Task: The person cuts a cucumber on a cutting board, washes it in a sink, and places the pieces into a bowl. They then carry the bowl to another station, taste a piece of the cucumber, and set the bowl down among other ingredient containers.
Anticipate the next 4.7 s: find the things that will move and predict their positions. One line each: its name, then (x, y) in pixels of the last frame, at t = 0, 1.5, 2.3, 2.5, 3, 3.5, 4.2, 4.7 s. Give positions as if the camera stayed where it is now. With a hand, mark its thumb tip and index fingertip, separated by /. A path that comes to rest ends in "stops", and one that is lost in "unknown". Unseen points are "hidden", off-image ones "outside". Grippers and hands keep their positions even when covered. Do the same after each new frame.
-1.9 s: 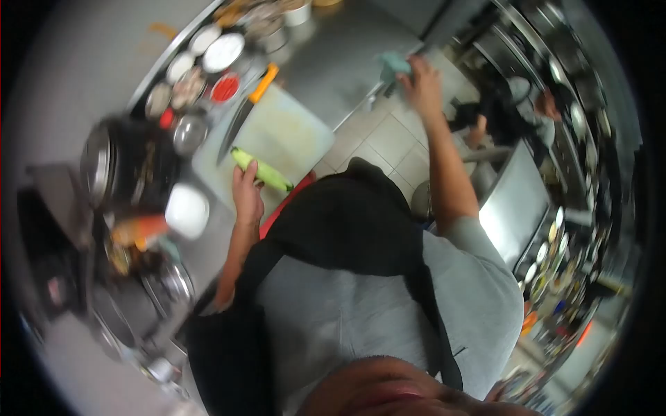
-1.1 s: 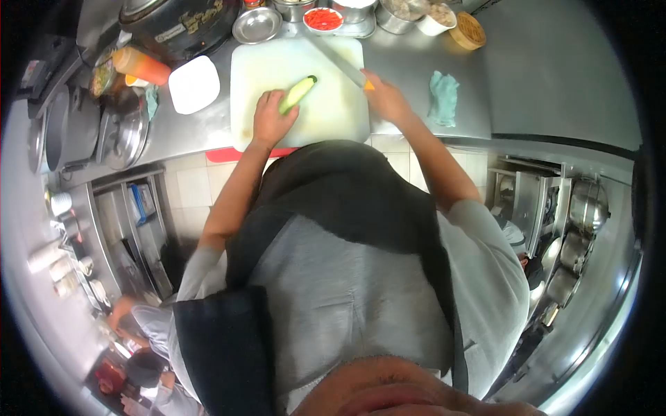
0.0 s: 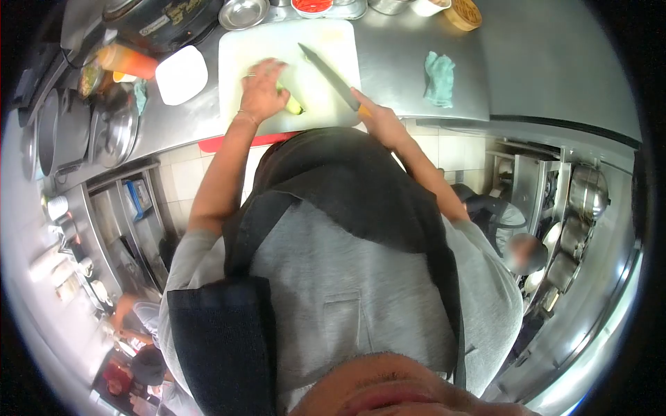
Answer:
peeled cucumber: (288, 100) (247, 94) (214, 129) (212, 132) (202, 114) (252, 95) (447, 151) (544, 178)
knife with orange handle: (341, 88) (308, 84) (321, 85) (321, 85) (321, 85) (321, 85) (321, 85) hidden
cucumber end piece: hidden (309, 55) (302, 88) (300, 96) (296, 119) hidden hidden hidden
cucumber end piece: hidden (258, 66) (234, 70) (239, 68) (282, 110) hidden hidden hidden
left hand: (276, 85)/(269, 62) (257, 96)/(246, 83) (223, 130)/(212, 121) (217, 127)/(207, 116) (199, 97)/(204, 92) (259, 75)/(265, 83) (461, 144)/(454, 145) (543, 183)/(547, 175)
right hand: (360, 117)/(354, 91) (339, 99)/(323, 78) (243, 77)/(243, 73) (246, 77)/(247, 74) (289, 107)/(281, 107) (397, 212)/(397, 209) (451, 186)/(443, 186) (506, 187)/(499, 183)

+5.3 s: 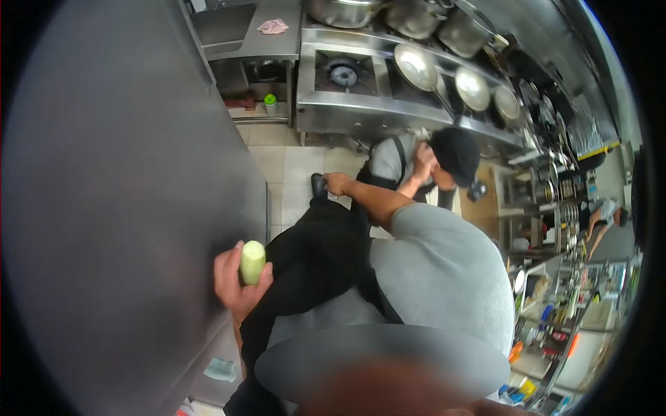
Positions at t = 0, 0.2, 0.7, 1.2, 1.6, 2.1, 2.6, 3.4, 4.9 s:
peeled cucumber: (252, 262) (254, 173) (263, 57) (222, 19) (218, 9) (224, 3) (219, 2) (224, 1) (208, 33)
left hand: (266, 261)/(241, 241) (269, 174)/(246, 152) (261, 46)/(259, 50) (229, 15)/(223, 16) (224, 4)/(221, 7) outside outside (222, 5)/(217, 5) (209, 32)/(211, 29)
right hand: (325, 187)/(322, 176) (319, 149)/(316, 140) (337, 97)/(333, 93) (332, 53)/(333, 53) (305, 52)/(308, 51) (229, 3)/(232, 8) (223, 0)/(224, 2) (220, 4)/(224, 4) (247, 33)/(248, 32)

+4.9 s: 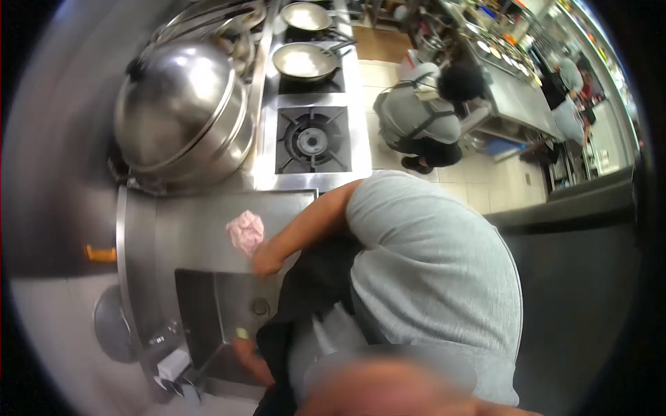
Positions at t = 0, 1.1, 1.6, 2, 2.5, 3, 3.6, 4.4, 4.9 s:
peeled cucumber: (242, 335) (281, 252) hidden hidden hidden hidden hidden (559, 134) (572, 128)
left hand: (243, 334)/(234, 333) (275, 196)/(257, 201) (305, 161)/(289, 158) (368, 126)/(356, 118) (453, 122)/(443, 115) (471, 114)/(465, 108) (505, 133)/(500, 130) (561, 136)/(559, 135) (574, 130)/(573, 128)
right hand: (270, 271)/(262, 271) (425, 164)/(425, 165) (459, 189)/(455, 189) (466, 186)/(465, 189) (494, 185)/(492, 190) (505, 198)/(503, 202) (531, 192)/(530, 193) (569, 175)/(568, 174) (588, 163)/(586, 162)

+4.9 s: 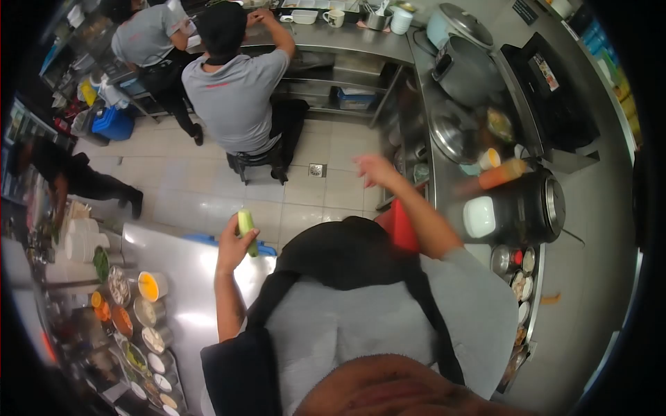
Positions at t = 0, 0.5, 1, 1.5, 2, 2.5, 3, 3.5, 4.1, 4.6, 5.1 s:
peeled cucumber: (248, 232) (269, 182) (319, 193) (368, 223) (350, 252) (439, 297) (449, 258) (449, 282) (463, 304) stops
knife with orange handle: (450, 312) (450, 312) (450, 312) (450, 312) (450, 312) (450, 312) (450, 312) (460, 316) (456, 326) (453, 319) (452, 321)
small round white bowl: hidden hidden hidden hidden (274, 50) (393, 330) (469, 320) stops
left hand: (257, 232)/(248, 216) (279, 178)/(265, 177) (323, 183)/(309, 193) (369, 212)/(363, 226) (351, 241)/(341, 257) (438, 295)/(437, 308) (448, 266)/(455, 262) (444, 289)/(452, 280) (459, 304)/(468, 305) stops
right hand: (363, 171)/(354, 161) (392, 43)/(395, 42) (382, 10)/(384, 11) (364, 1)/(365, 1) (293, 43)/(291, 47) (389, 320)/(389, 321) (460, 323)/(465, 323) (443, 334)/(453, 331) (433, 347)/(454, 337) (432, 342)/(452, 330) (434, 343)/(454, 330)

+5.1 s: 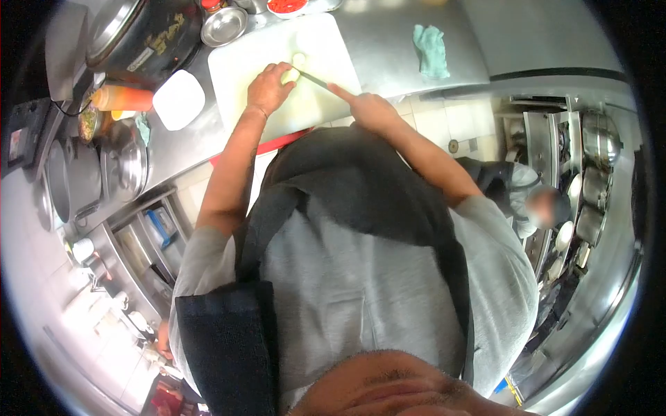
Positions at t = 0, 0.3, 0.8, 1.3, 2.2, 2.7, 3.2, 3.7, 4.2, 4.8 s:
knife with orange handle: (322, 83) (316, 75) (317, 81) (314, 81) (314, 83) (315, 86) (310, 86) (307, 88) (304, 89) (301, 92)
left hand: (292, 84)/(289, 69) (287, 90)/(285, 71) (286, 89)/(284, 71) (287, 86)/(283, 72) (285, 89)/(281, 74) (287, 89)/(282, 76) (285, 93)/(279, 80) (286, 93)/(278, 83) (284, 99)/(277, 87) (283, 102)/(275, 93)
right hand: (359, 109)/(332, 82) (357, 104)/(332, 79) (351, 103)/(329, 80) (362, 109)/(330, 83) (350, 103)/(325, 81) (358, 111)/(327, 88) (357, 114)/(324, 93) (357, 114)/(324, 93) (353, 113)/(321, 92) (349, 117)/(318, 98)

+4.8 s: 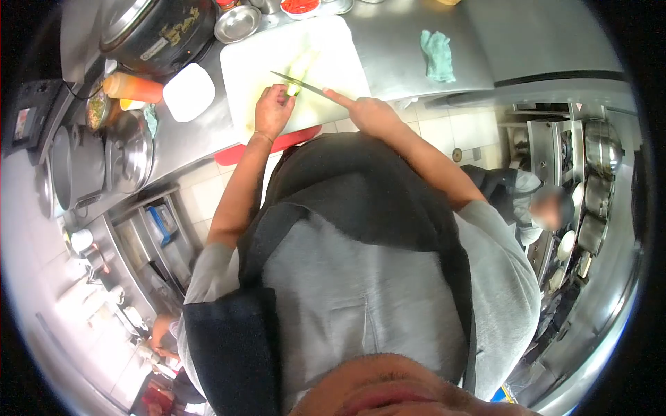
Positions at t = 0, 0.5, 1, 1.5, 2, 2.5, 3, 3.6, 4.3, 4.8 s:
peeled cucumber: (296, 81) (295, 80) (300, 66) (316, 52) (313, 56) (311, 54) (336, 30) (331, 36) stops
knife with orange handle: (311, 88) (310, 96) (358, 74) (395, 86) (406, 98) (405, 95) (411, 97) (355, 92) (311, 66) (311, 66)
cucumber slice: hidden hidden hidden hidden hidden hidden hidden hidden (342, 26) (399, 54)
left hand: (293, 97)/(286, 89) (294, 98)/(285, 90) (306, 80)/(287, 71) (336, 31)/(320, 21) (324, 62)/(308, 47) (318, 57)/(309, 48) (344, 28)/(334, 17) (268, 38)/(254, 31) (252, 99)/(235, 86) (324, 43)/(328, 25)
right hand: (358, 114)/(328, 94) (356, 116)/(327, 99) (382, 106)/(373, 77) (407, 117)/(407, 87) (414, 126)/(421, 98) (413, 128)/(420, 99) (416, 127)/(423, 102) (389, 121)/(377, 94) (351, 27)/(348, 19) (401, 61)/(405, 56)

